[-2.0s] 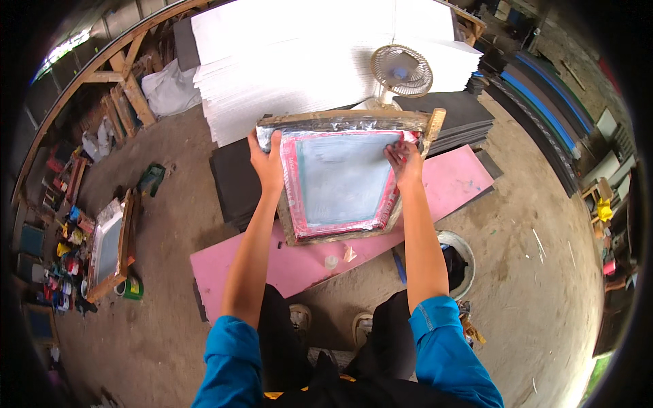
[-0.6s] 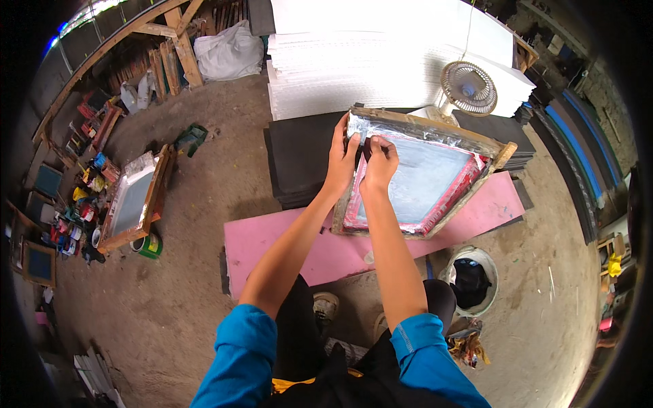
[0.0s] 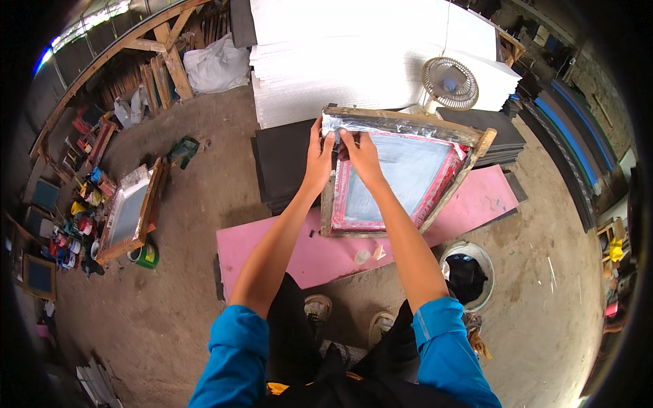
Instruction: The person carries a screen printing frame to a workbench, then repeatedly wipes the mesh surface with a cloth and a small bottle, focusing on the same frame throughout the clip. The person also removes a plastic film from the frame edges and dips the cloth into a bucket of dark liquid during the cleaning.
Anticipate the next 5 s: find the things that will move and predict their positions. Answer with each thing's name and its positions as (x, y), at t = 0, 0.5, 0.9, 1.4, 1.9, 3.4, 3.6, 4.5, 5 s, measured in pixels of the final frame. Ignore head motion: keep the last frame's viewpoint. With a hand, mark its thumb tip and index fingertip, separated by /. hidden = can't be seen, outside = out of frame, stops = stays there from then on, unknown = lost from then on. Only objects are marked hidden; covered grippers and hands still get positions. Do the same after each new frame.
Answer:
pink plastic tape film: (388, 136) (378, 132) (372, 130) (384, 132) (384, 130) (356, 139) (358, 140) (363, 152) (373, 145)
left hand: (332, 131)/(322, 116) (338, 126)/(323, 114) (338, 123)/(322, 113) (340, 125)/(324, 112) (347, 127)/(320, 101) (349, 131)/(324, 99) (344, 128)/(324, 96) (375, 127)/(378, 103) (402, 119)/(372, 111)
right hand: (342, 132)/(346, 138) (346, 132)/(341, 134) (354, 142)/(350, 147) (363, 153)/(360, 158) (357, 129)/(356, 130) (365, 128)/(368, 143) (366, 128)/(368, 135) (372, 145)/(367, 152) (384, 131)/(386, 143)

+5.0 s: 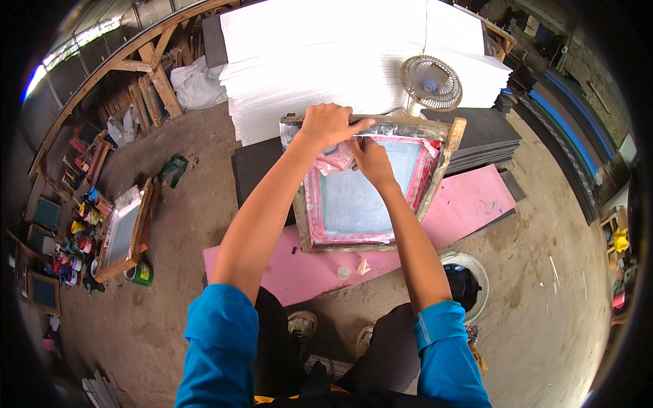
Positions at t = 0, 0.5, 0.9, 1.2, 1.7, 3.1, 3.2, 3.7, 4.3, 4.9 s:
pink plastic tape film: (341, 158) (358, 164) (364, 156) (369, 160) (381, 161) (398, 187) (399, 193) (407, 203) (392, 208) (383, 248)
left hand: (371, 128)/(341, 122) (377, 134)/(333, 131) (379, 134)/(339, 129) (378, 135)/(342, 129) (409, 140)/(365, 131) (429, 144)/(398, 125) stops
right hand: (354, 142)/(358, 154) (371, 161)/(367, 163) (392, 169)/(388, 170) (386, 143)/(390, 151) (398, 151)/(392, 154) (423, 175)/(415, 176) (419, 189)/(410, 189) (430, 215)/(432, 211) (421, 187)/(425, 194) (408, 244)/(417, 242)

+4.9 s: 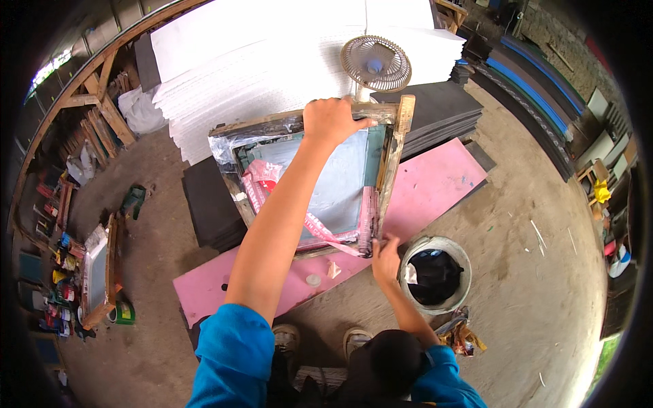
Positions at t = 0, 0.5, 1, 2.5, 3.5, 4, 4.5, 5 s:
wooden screen printing frame: (318, 184) (318, 185) (314, 182) (310, 179) (300, 178) (308, 181) (304, 174) (301, 175)
pink plastic tape film: (349, 248) (350, 244) (342, 225) (262, 194) (346, 201) (355, 203) (366, 211) (351, 207)
left hand: (376, 127)/(343, 115) (378, 128)/(345, 116) (381, 129)/(346, 114) (237, 138)/(232, 145) (233, 145)/(225, 150) (232, 151)/(224, 149) (245, 170)/(237, 170) (247, 163)/(232, 162)
right hand: (375, 238)/(385, 234) (362, 198)/(373, 187) (372, 205)/(371, 199) (267, 187)/(263, 180) (362, 181)/(367, 178) (357, 188)/(357, 178) (362, 181)/(379, 174) (357, 177)/(362, 178)

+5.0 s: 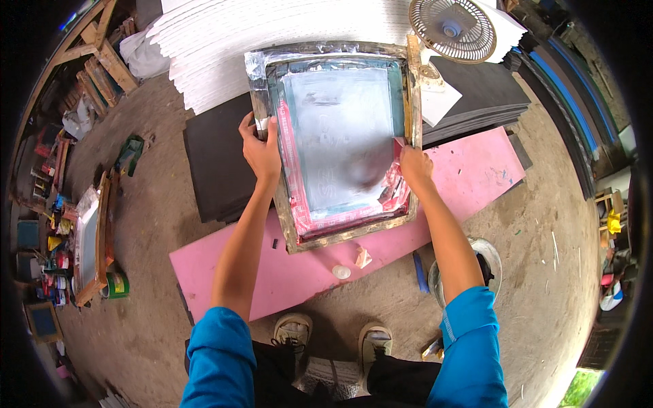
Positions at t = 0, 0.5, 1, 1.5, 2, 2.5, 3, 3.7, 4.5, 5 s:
wooden screen printing frame: (340, 140) (346, 136) (383, 130) (386, 140) (380, 147) (381, 160) (393, 181) (406, 160) (408, 196) (411, 204)
pink plastic tape film: (393, 187) (399, 186) (414, 194) (398, 201) (396, 230) (413, 203) (420, 217) (405, 217) (383, 263) (400, 241)
left hand: (272, 117)/(251, 114) (267, 127)/(241, 131) (391, 71)/(350, 22) (419, 88)/(362, 62) (425, 97)/(367, 66) (435, 115)/(376, 71) (445, 123)/(385, 83) (446, 116)/(391, 77) (461, 153)/(408, 115) (466, 164)/(416, 128)
right hand: (404, 152)/(408, 153) (420, 152)/(422, 155) (435, 167)/(436, 167) (411, 189)/(413, 188) (402, 221)/(405, 222) (431, 171)/(426, 175) (443, 179)/(440, 185) (418, 192)/(413, 192) (402, 244)/(394, 247) (405, 222)/(425, 222)

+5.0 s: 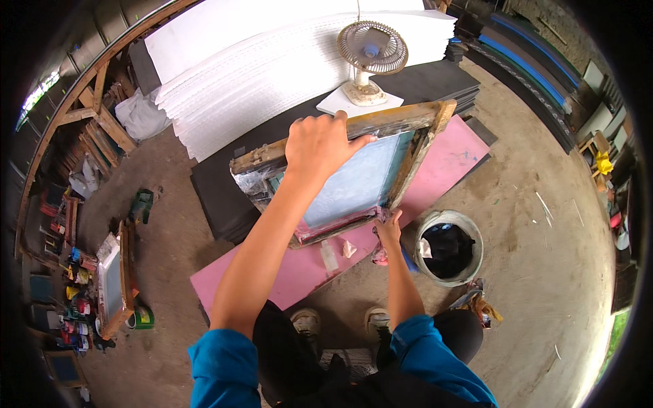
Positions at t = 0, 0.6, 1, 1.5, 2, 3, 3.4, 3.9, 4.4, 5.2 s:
wooden screen printing frame: (345, 178) (347, 176) (350, 182) (352, 185) (348, 189) (332, 182) (331, 184) (337, 178) (337, 186) (329, 178)
pink plastic tape film: (380, 233) (366, 250) (362, 255) (353, 259) (367, 251) (356, 238) (360, 252) (357, 258) (334, 271) (405, 218)
left hand: (372, 142)/(335, 132) (375, 146)/(337, 133) (378, 150)/(339, 139) (380, 154)/(342, 143) (366, 154)/(333, 127) (309, 147)/(271, 141) (311, 139)/(275, 130) (292, 125)/(272, 135) (281, 125)/(272, 138) (273, 143)/(241, 128)
right hand: (380, 215)/(397, 211) (373, 216)/(370, 224) (364, 219)/(363, 226) (351, 223)/(351, 230) (357, 213)/(360, 219) (345, 229)/(352, 228) (351, 234)/(355, 235) (348, 232)/(353, 236) (327, 255)/(331, 256) (411, 194)/(412, 195)

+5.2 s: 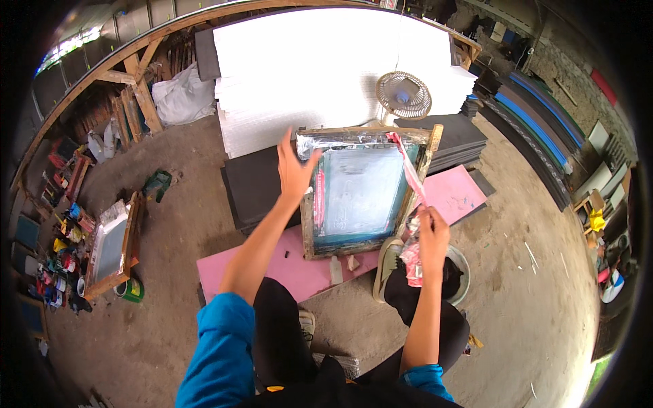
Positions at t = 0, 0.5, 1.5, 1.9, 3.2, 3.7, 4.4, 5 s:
wooden screen printing frame: (361, 190) (343, 188) stops
pink plastic tape film: (414, 230) (351, 206) (352, 174) (397, 219) (388, 241) (496, 271) (449, 329) (463, 326)
left hand: (318, 154)/(294, 135) (307, 192)/(291, 172) (297, 165)/(294, 154) (402, 219)/(392, 199) (372, 256)/(382, 234) (436, 273)/(439, 248) (440, 344)/(455, 330) (459, 328)/(465, 321)
right hand: (422, 211)/(421, 214) (342, 214)/(350, 220) (402, 186)/(393, 165) (409, 216)/(407, 203) (397, 239)/(395, 232) (514, 273)/(517, 268) (451, 338)/(458, 334) (505, 331)/(509, 324)

